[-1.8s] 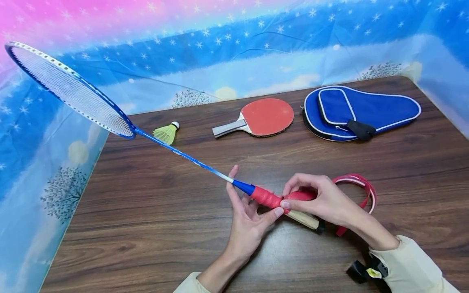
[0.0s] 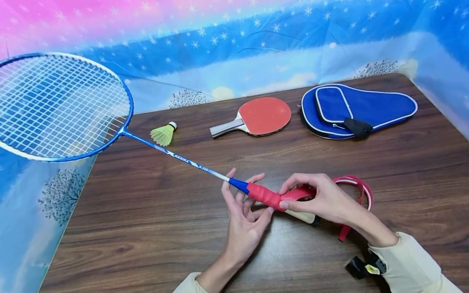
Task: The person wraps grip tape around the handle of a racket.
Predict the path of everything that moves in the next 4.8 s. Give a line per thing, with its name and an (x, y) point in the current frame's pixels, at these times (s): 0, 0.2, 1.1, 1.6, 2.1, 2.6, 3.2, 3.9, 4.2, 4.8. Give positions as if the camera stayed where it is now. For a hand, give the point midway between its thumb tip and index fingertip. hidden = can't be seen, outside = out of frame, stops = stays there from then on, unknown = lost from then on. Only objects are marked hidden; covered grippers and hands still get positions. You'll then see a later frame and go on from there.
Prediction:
blue and white badminton racket: (151, 144) (151, 140) (149, 139) (156, 130) (158, 130) (155, 131) (155, 130) (156, 125) (158, 126) (163, 122)

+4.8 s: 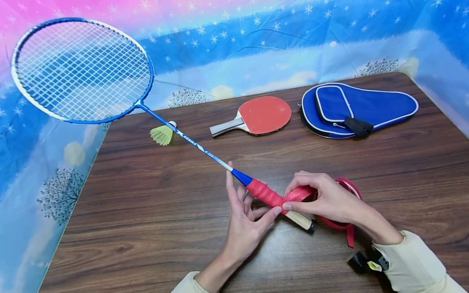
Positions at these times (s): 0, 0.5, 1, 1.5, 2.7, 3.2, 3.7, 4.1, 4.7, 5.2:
blue and white badminton racket: (163, 120) (160, 124) (154, 135) (149, 129) (150, 131) (151, 133) (152, 126) (158, 126) (165, 125) (150, 123)

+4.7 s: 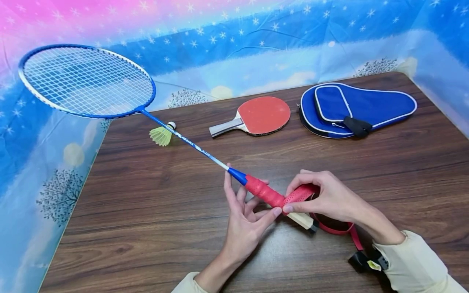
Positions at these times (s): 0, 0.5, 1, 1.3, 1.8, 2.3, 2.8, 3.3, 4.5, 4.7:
blue and white badminton racket: (164, 125) (149, 124) (148, 122) (149, 118) (145, 119) (145, 121) (148, 118) (145, 119) (139, 120) (136, 120)

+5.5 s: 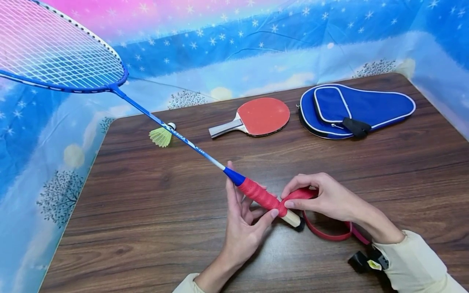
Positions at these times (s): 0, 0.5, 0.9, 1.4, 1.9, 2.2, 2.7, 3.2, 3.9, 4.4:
blue and white badminton racket: (142, 110) (147, 109) (153, 108) (157, 104) (165, 109) (159, 112) (158, 104) (155, 108) (153, 115) (147, 109)

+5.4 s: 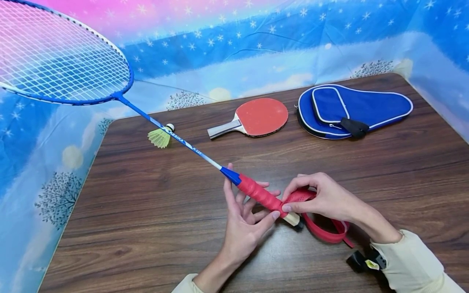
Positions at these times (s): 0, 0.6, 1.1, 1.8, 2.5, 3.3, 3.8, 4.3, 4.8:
blue and white badminton racket: (145, 116) (140, 116) (142, 118) (141, 113) (149, 115) (149, 108) (158, 110) (156, 111) (155, 108)

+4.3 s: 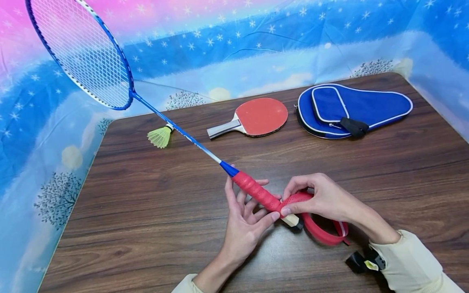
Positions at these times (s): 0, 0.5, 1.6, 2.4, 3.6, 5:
blue and white badminton racket: (155, 111) (154, 107) (151, 110) (149, 99) (135, 112) (138, 112)

